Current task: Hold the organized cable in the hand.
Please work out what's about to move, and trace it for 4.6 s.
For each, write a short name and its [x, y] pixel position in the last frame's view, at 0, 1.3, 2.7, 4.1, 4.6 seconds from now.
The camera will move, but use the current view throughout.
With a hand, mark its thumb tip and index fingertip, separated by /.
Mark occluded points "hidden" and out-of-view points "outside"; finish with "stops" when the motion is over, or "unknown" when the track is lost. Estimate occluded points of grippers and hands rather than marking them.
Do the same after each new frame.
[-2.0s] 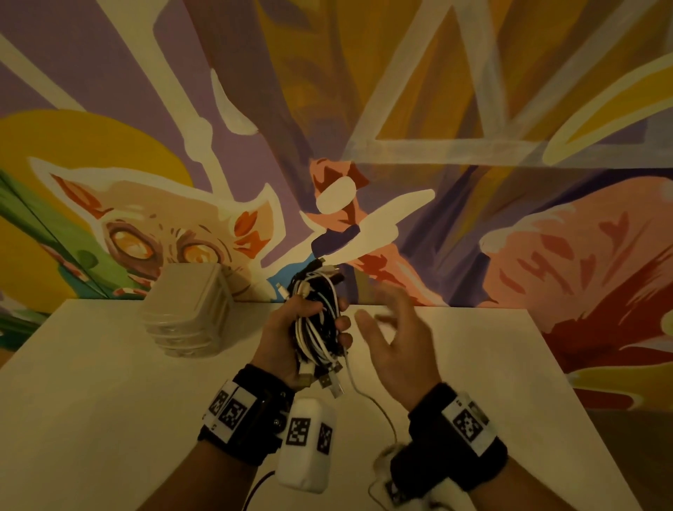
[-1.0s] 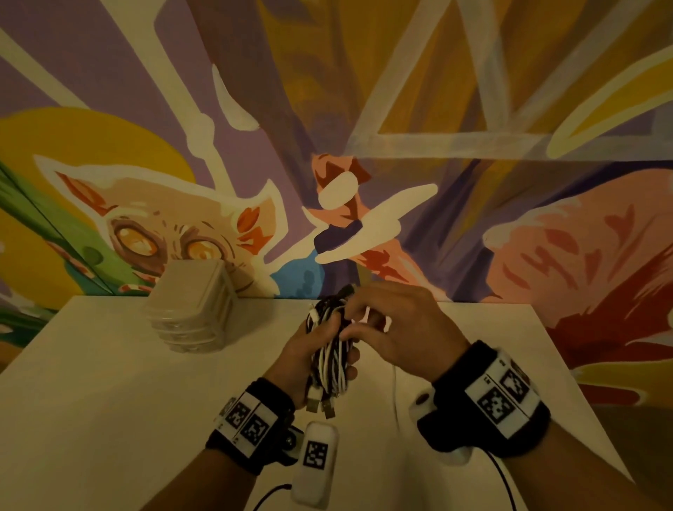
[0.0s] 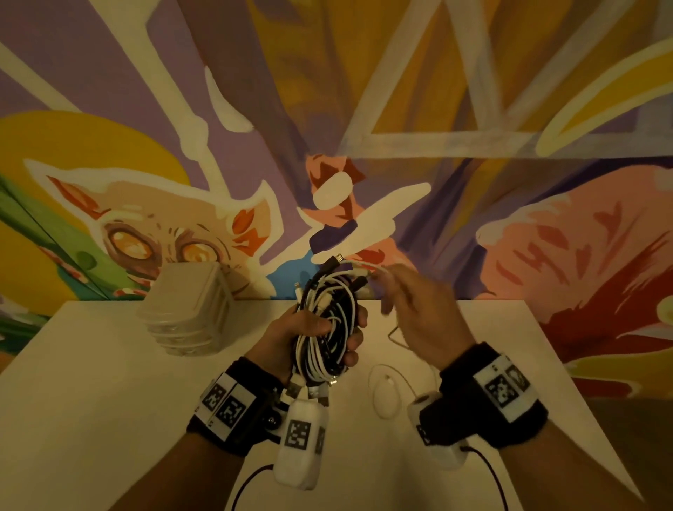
bundle of black and white cables: [327, 327] [291, 284] [330, 328] [346, 325] [361, 337]
left hand: [343, 324]/[365, 303] [304, 268]/[314, 264] [349, 321]/[358, 301] [373, 301]/[374, 292] [386, 311]/[390, 306]
right hand: [381, 273]/[369, 278] [348, 403]/[356, 411] [399, 247]/[381, 249] [347, 301]/[347, 302] [362, 273]/[386, 265]

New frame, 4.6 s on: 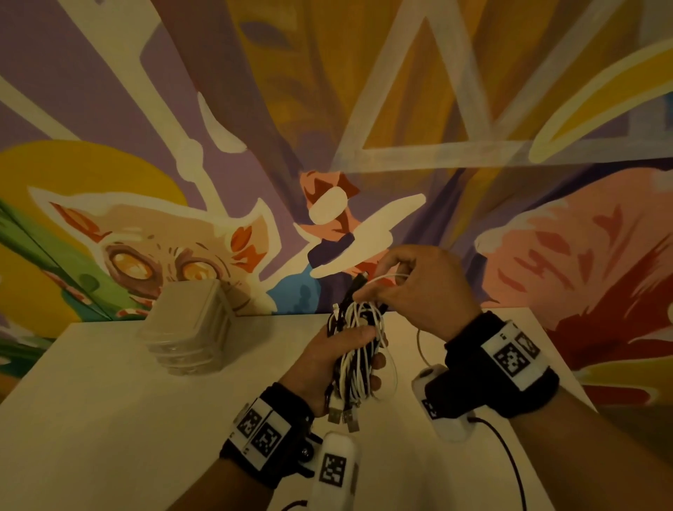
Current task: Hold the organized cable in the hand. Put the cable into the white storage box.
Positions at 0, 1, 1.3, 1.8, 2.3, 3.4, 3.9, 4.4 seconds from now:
bundle of black and white cables: [354, 356] [348, 355] [310, 330] [302, 328] [338, 353] [343, 338] [317, 358] [196, 396]
left hand: [378, 329]/[385, 322] [368, 345]/[374, 323] [325, 314]/[326, 300] [316, 307]/[316, 294] [352, 332]/[373, 328] [356, 328]/[368, 301] [323, 334]/[336, 323] [198, 376]/[211, 376]
right hand: [354, 290]/[378, 281] [364, 359]/[364, 333] [372, 408]/[367, 386] [353, 451]/[341, 431] [349, 287]/[349, 294] [360, 280]/[343, 257] [325, 309]/[320, 279] [229, 346]/[228, 338]

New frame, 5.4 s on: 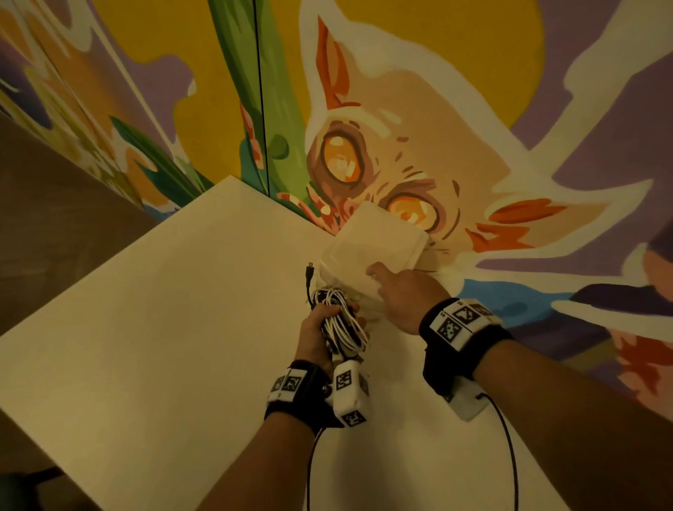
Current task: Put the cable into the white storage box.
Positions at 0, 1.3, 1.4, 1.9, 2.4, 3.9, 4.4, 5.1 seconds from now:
bundle of black and white cables: [340, 325] [267, 409] [270, 376] [342, 291] [347, 312] [344, 312] hidden hidden
translucent white storage box drawer: [345, 290] [331, 333] stops
left hand: [349, 306]/[355, 304] [281, 385]/[273, 367] [289, 360]/[268, 332] [362, 311]/[338, 267] [353, 332]/[334, 305] [363, 329]/[332, 295] [358, 331]/[335, 284] [362, 319]/[337, 296]
right hand: [385, 291]/[367, 267] [381, 289]/[369, 271] [378, 287]/[370, 271] [386, 288]/[376, 272] [389, 304]/[379, 271] [373, 306]/[362, 309] [368, 301]/[373, 301] [390, 309]/[388, 306]

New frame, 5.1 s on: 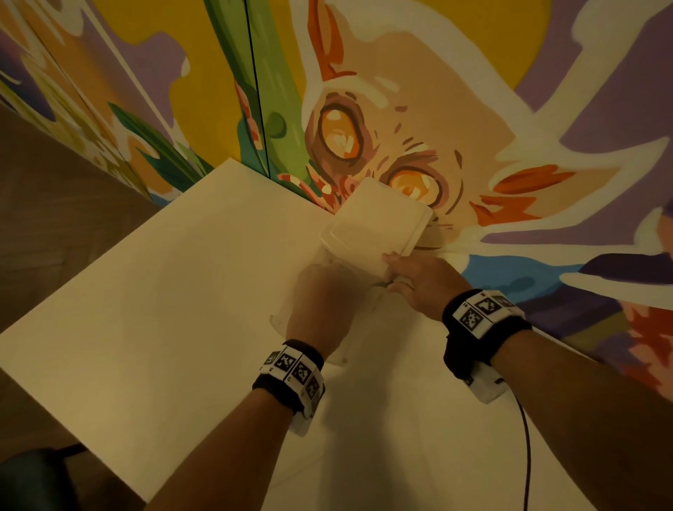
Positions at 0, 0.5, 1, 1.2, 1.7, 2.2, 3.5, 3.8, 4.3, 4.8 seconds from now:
bundle of black and white cables: hidden [339, 289] [337, 292] [339, 291] [336, 288] [340, 285] [336, 275] [340, 272] [333, 271] [344, 271]
translucent white storage box drawer: [324, 307] [324, 307] [324, 307] [324, 307] [324, 307] [324, 307] [335, 299] [336, 295] [337, 287] [348, 280]
left hand: [363, 296]/[338, 274] [348, 309]/[334, 289] [357, 370]/[328, 282] [358, 373]/[334, 274] [361, 371]/[334, 276] [356, 315]/[335, 264] [295, 333]/[316, 282] [309, 311]/[332, 271] [327, 316]/[319, 314] [341, 300]/[312, 271]
right hand: [391, 285]/[389, 282] [372, 284]/[373, 269] [364, 277]/[371, 249] [342, 280]/[370, 254] [345, 276]/[373, 247] [345, 283]/[372, 241] [344, 281]/[374, 240] [353, 278]/[375, 241] [346, 274]/[376, 246] [388, 274]/[381, 238]

